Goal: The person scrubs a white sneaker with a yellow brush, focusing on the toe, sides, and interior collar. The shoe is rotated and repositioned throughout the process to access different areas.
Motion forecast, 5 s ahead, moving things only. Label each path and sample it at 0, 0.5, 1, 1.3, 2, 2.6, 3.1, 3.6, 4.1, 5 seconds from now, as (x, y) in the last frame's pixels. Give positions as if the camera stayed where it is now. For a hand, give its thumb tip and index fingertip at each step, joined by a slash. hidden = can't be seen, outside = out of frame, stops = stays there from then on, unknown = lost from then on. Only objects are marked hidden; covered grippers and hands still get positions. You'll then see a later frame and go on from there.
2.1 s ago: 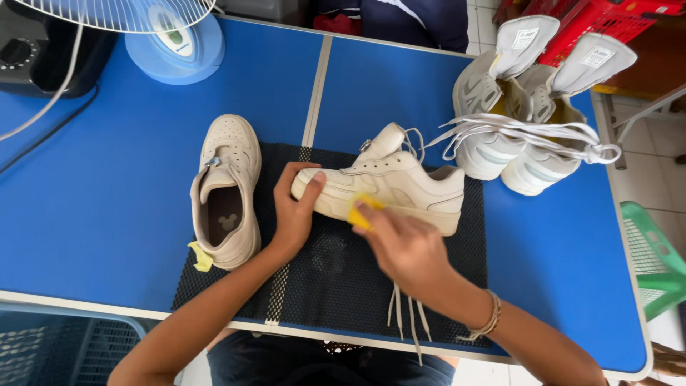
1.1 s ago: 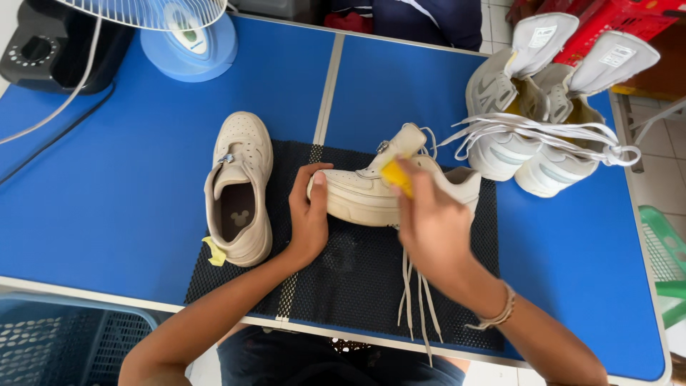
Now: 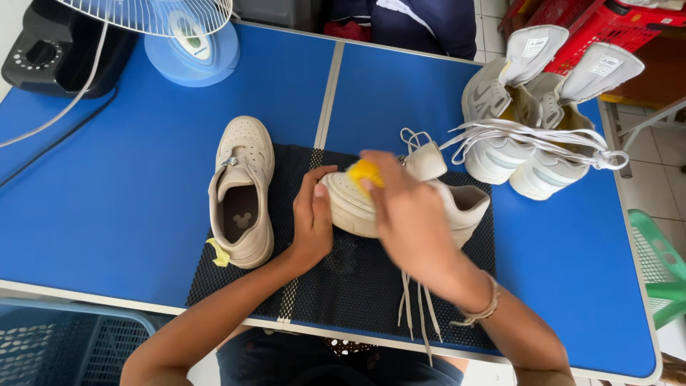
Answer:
white low-top sneaker: (403, 202) (409, 205) (388, 196) (388, 191) (384, 183) (383, 179) stops
yellow scrub brush: (366, 175) (363, 181) (402, 174) (322, 217) (371, 205) (424, 176) (399, 198) (383, 208) (384, 213) (400, 211)
left hand: (314, 187)/(335, 170) (314, 194)/(335, 173) (299, 176)/(322, 163) (292, 176)/(316, 161) (292, 171)/(310, 160) (298, 168)/(314, 161) (298, 168)/(313, 161) (299, 167)/(314, 162) (306, 169)/(314, 161) (310, 170)/(317, 165)
right hand: (370, 182)/(359, 157) (364, 197)/(356, 172) (399, 192)/(397, 162) (325, 232)/(314, 212) (371, 225)/(372, 213) (418, 187)/(434, 160) (403, 210)/(409, 189) (392, 217)/(394, 195) (386, 224)/(389, 201) (402, 207)/(402, 188)

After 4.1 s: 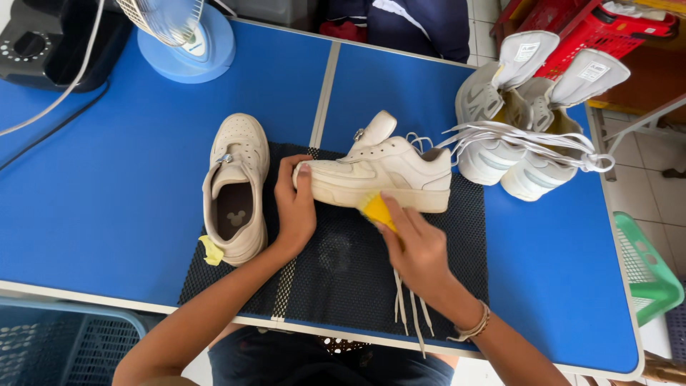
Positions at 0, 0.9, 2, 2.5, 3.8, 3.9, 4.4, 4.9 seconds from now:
white low-top sneaker: (378, 176) (378, 175) (383, 186) (386, 187) (389, 186) stops
yellow scrub brush: (379, 211) (395, 210) (400, 188) (463, 161) (407, 192) (369, 218) (402, 193) (420, 189)
left hand: (302, 167)/(309, 159) (306, 168)/(313, 163) (316, 178)/(324, 168) (315, 176)/(323, 167) (321, 184)/(330, 172) (323, 187)/(330, 174) (319, 184)/(329, 170) (324, 183)/(332, 169)
right hand: (380, 223)/(384, 199) (397, 206)/(398, 187) (402, 206)/(392, 194) (466, 174)/(460, 156) (415, 211)/(401, 198) (376, 234)/(358, 225) (405, 210)/(392, 198) (422, 209)/(412, 197)

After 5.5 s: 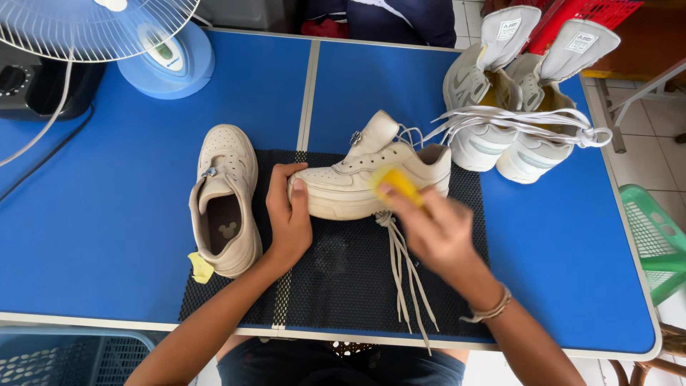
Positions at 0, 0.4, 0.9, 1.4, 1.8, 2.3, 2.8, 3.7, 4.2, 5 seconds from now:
white low-top sneaker: (372, 179) (374, 173) (374, 176) (369, 176) (379, 184) (375, 182) (371, 176) (367, 176) (365, 173) (338, 166)
yellow scrub brush: (398, 187) (450, 143) (450, 140) (386, 187) (379, 210) (401, 189) (440, 157) (447, 141) (448, 148) (449, 178)
left hand: (292, 178)/(305, 167) (286, 174)/(301, 166) (289, 177)/(304, 167) (288, 178)/(302, 167) (303, 186)/(315, 174) (297, 184)/(311, 171) (290, 175)/(304, 166) (284, 172)/(296, 163) (299, 173)/(282, 141) (330, 185)/(324, 168)
right hand: (400, 204)/(386, 196) (457, 155)/(440, 139) (457, 152)/(443, 135) (393, 203)/(375, 196) (386, 228)/(371, 220) (407, 204)/(395, 198) (446, 173)/(433, 157) (416, 184)/(422, 158) (411, 191)/(440, 185) (439, 182)/(466, 163)

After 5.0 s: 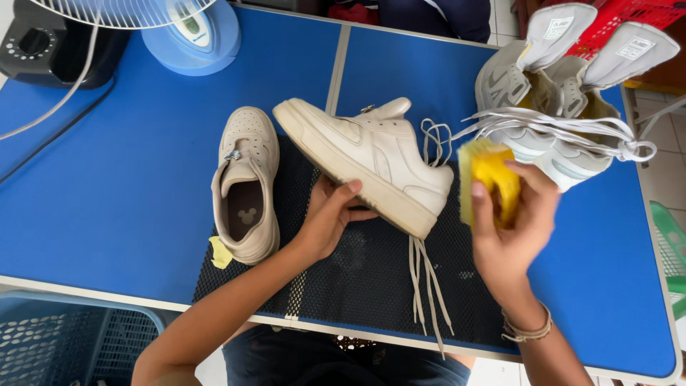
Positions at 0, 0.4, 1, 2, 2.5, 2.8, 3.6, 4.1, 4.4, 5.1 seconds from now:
white low-top sneaker: (367, 161) (362, 159) (362, 159) (364, 166) (373, 174) (369, 168) (364, 165) (363, 167) (365, 168) (359, 166)
yellow scrub brush: (489, 184) (406, 215) (407, 212) (428, 237) (430, 237) (466, 181) (419, 221) (423, 228) (482, 170) (438, 209)
left hand: (359, 181)/(350, 162) (372, 202)/(335, 156) (369, 190)/(336, 161) (331, 165)/(357, 157) (339, 165)/(365, 163) (344, 170)/(352, 158) (347, 176)/(343, 161) stops
right hand: (477, 187)/(509, 170) (401, 228)/(406, 197) (402, 227)/(409, 197) (425, 247)/(432, 239) (428, 247)/(438, 241) (461, 187)/(473, 164) (414, 233)/(418, 208) (421, 243)/(429, 220) (475, 184)/(479, 167) (439, 222)/(442, 205)

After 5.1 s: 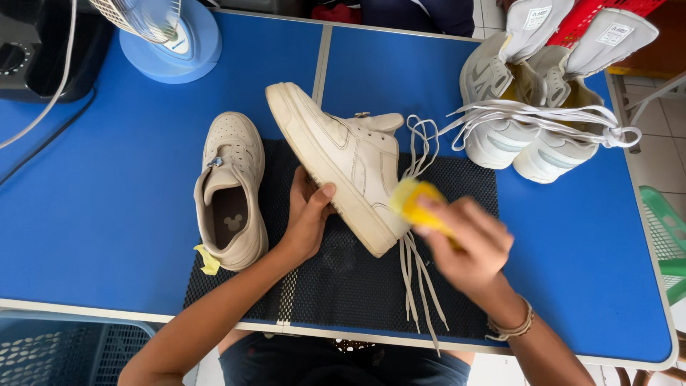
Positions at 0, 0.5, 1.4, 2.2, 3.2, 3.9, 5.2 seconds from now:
white low-top sneaker: (343, 167) (337, 163) (340, 163) (345, 172) (383, 181) stops
yellow scrub brush: (421, 207) (420, 203) (439, 179) (430, 177) (438, 174) (412, 260) (468, 194)
left hand: (330, 181)/(325, 160) (325, 180)/(320, 159) (325, 178)/(319, 159) (297, 156)/(335, 152) (349, 192)/(401, 200) (350, 207)/(410, 220) (348, 198)/(409, 224)
right hand: (424, 220)/(425, 202) (418, 221)/(416, 208) (435, 191)/(432, 176) (401, 215)/(404, 171) (415, 210)/(423, 192) (407, 276)/(390, 259) (456, 209)/(485, 181)

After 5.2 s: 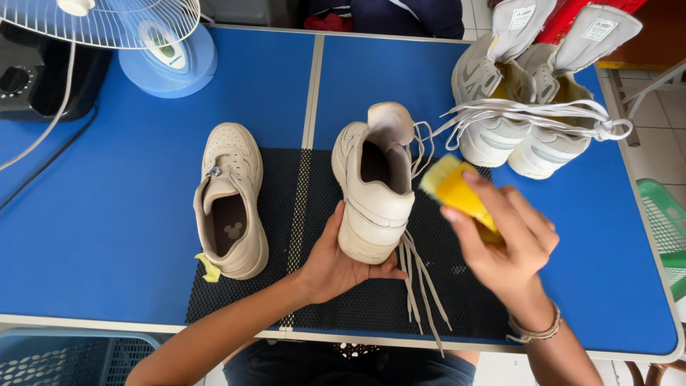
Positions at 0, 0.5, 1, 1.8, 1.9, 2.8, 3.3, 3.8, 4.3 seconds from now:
white low-top sneaker: (374, 184) (375, 184) (385, 193) (372, 183) (365, 178) (382, 186) (388, 192) (373, 178) (349, 164)
yellow scrub brush: (458, 192) (447, 201) (452, 202) (406, 245) (410, 219) (403, 263) (395, 278) (388, 272) (379, 246)
left hand: (343, 202)/(405, 225) (345, 203)/(403, 218) (354, 210)/(408, 231) (335, 199)/(395, 210) (329, 197)/(385, 211) (344, 207)/(400, 220) (353, 214)/(401, 231) (347, 211)/(388, 213) (329, 194)/(379, 186)
right hand: (447, 208)/(473, 178) (435, 218)/(455, 194) (440, 222)/(462, 194) (397, 263)/(380, 258) (411, 230)/(403, 224) (369, 282)/(357, 271) (362, 292)/(355, 280) (353, 287)/(346, 276) (369, 260)/(372, 249)

